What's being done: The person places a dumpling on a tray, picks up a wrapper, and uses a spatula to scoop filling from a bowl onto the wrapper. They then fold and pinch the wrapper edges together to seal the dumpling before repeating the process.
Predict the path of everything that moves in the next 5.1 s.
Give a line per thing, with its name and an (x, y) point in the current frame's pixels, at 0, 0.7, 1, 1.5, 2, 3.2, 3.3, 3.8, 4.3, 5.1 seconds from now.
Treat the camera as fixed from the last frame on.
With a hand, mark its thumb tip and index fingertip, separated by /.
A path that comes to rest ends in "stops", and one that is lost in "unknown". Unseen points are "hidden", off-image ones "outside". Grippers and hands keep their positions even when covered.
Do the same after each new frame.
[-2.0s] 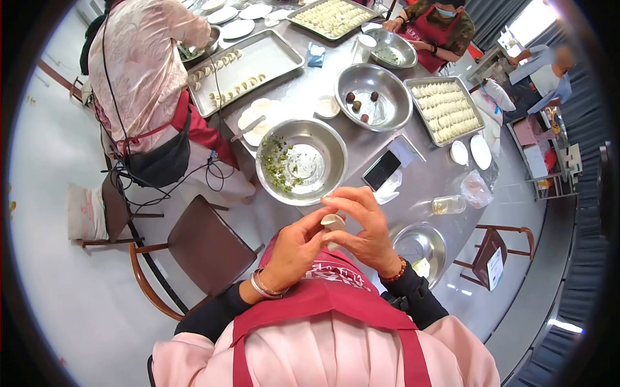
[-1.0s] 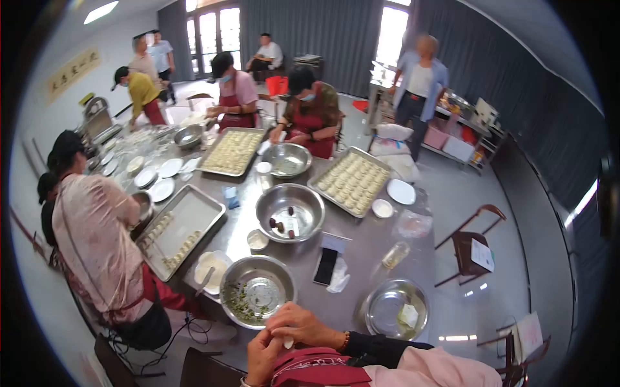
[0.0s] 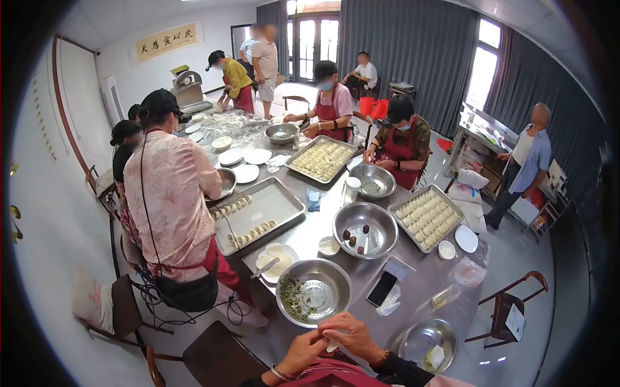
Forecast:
folded dumpling: (331, 345) (326, 355) (324, 358) (317, 361) (317, 363) (318, 357) (318, 354) (317, 349) (318, 350) (309, 342)
left hand: (329, 339)/(335, 335) (322, 350)/(329, 347) (321, 352)/(327, 349) (315, 355)/(320, 354) (315, 356)/(320, 356) (316, 350)/(321, 350) (316, 347)/(320, 347) (314, 340)/(318, 338) stops
right hand: (325, 332)/(322, 328) (322, 343)/(317, 338) (320, 345)/(315, 342) (312, 348)/(308, 345) (314, 349)/(309, 347) (313, 343)/(309, 340) (314, 341)/(309, 338) (313, 335)/(308, 332) (314, 337)/(310, 334) (310, 341)/(305, 335)

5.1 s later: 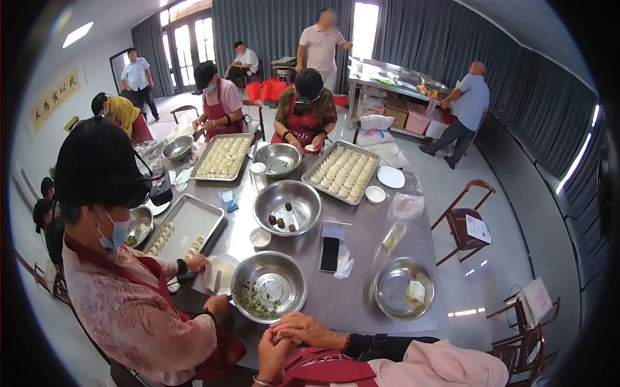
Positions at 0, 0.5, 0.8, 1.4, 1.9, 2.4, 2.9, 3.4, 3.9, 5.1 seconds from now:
folded dumpling: (282, 337) (282, 338) (282, 339) (282, 337) (288, 333) (330, 316) (341, 321) (340, 319) (341, 318) (353, 319)
left hand: (289, 335)/(287, 328) (288, 334)/(288, 328) (289, 336)/(291, 330) (288, 336)/(291, 329) (295, 334)/(296, 325) (336, 318)/(331, 309) (350, 319)/(341, 309) (348, 321)/(341, 310) (347, 315)/(345, 307) (362, 314)/(355, 307)
right hand: (282, 336)/(275, 332) (284, 336)/(277, 333) (284, 336)/(277, 332) (284, 334)/(276, 330) (289, 329)/(281, 323) (333, 311)/(325, 303) (343, 317)/(335, 306) (342, 315)/(336, 306) (345, 314)/(338, 302) (355, 317)/(349, 309)

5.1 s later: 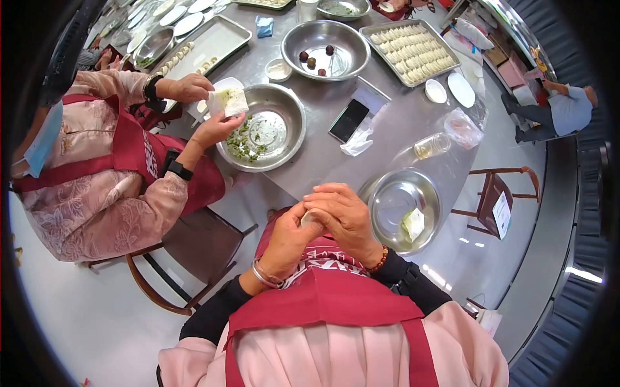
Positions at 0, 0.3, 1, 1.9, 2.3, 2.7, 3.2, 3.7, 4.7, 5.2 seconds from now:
folded dumpling: (309, 218) (312, 215) (318, 212) (334, 225) (319, 166) (263, 61) (216, 50) (220, 56) stops
left hand: (324, 219)/(324, 202) (325, 218)/(328, 201) (330, 219)/(334, 204) (332, 219)/(339, 216) (316, 162)/(321, 152) (264, 57)/(260, 57) (216, 48)/(215, 44) (220, 55)/(221, 51) stops
right hand: (313, 217)/(310, 201) (322, 216)/(319, 197) (325, 214)/(323, 205) (325, 208)/(321, 202) (330, 164)/(327, 145) (327, 153)/(318, 157) (320, 152)/(313, 159) (307, 141)/(302, 149) (307, 139)/(302, 149) (307, 145)/(302, 153)

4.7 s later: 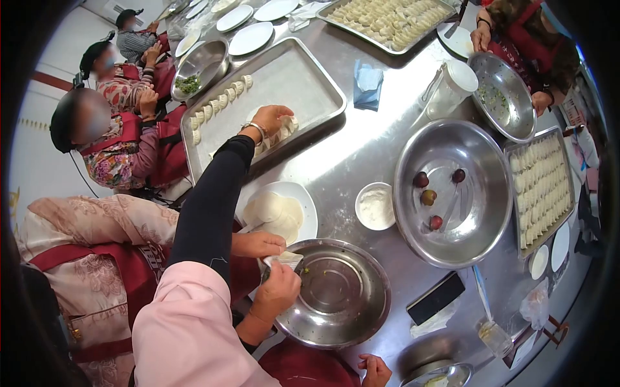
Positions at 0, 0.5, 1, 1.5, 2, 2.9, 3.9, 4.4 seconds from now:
round dumpling wrapper: (277, 215) (277, 215) (277, 215) (277, 215) (281, 207) (354, 342) (325, 383) outside
left hand: (285, 118)/(290, 115) (286, 120)/(297, 120) (289, 114)/(288, 115) (274, 193)/(271, 191) (278, 192)/(278, 187) (342, 352)/(356, 336) unknown
right hand: (373, 357)/(363, 358) (370, 357)/(361, 356) (369, 355)/(360, 355) (378, 358)/(368, 359) (384, 369)/(374, 369) outside (431, 377)/(426, 379) (442, 378)/(440, 375)

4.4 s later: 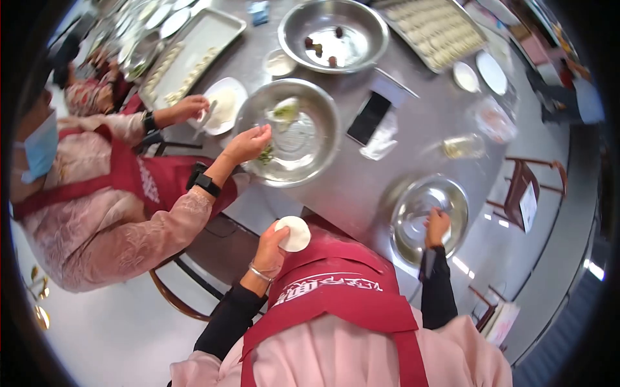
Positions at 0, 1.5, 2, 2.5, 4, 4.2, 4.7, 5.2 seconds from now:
round dumpling wrapper: (293, 233) (218, 191) (224, 185) (228, 182) (248, 159) (243, 162) (235, 168) (241, 169)
flat metal spatula: (430, 217) (293, 142) (293, 145) (293, 135) (247, 160) (249, 177) (288, 127) (280, 140)
left hand: (286, 228)/(293, 221) (215, 181)/(225, 169) (208, 182)/(224, 172) (217, 178)/(229, 172) (230, 158)/(246, 147) (226, 161)/(242, 150) (221, 167)/(233, 158) (226, 166)/(238, 159)
right hand: (434, 208)/(432, 209) (301, 134)/(297, 137) (301, 137)/(296, 140) (298, 129)/(296, 129) (261, 171)/(252, 160) (261, 191)/(247, 181) (294, 122)/(291, 122) (286, 133)/(282, 135)

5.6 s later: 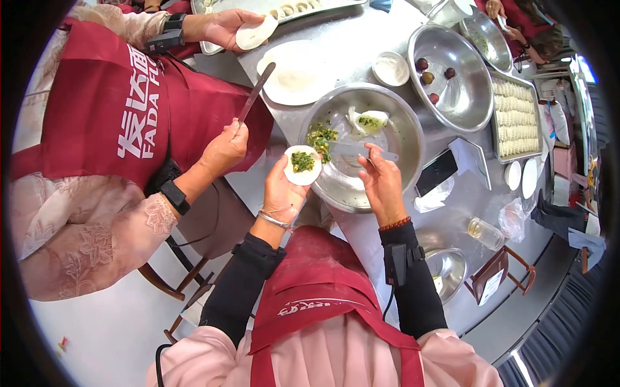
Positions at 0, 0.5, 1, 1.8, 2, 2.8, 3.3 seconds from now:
round dumpling wrapper: (302, 164) (315, 168) (333, 184) (370, 238) (391, 260) (425, 317) (414, 334)
flat metal spatula: (360, 151) (330, 202) (389, 190) (414, 245) (438, 274) (460, 312) (450, 331)
left hand: (285, 155)/(306, 149) (299, 159)/(322, 153) (312, 169)/(338, 163) (353, 221)/(383, 216) (378, 244)/(404, 238) (426, 310)/(442, 300) (412, 329)/(430, 318)
right hand: (377, 151)/(367, 148) (337, 225)/(330, 210) (412, 191)/(402, 183) (436, 245)/(424, 237) (459, 273)/(450, 265) (475, 311)/(471, 306) (468, 330)/(461, 325)

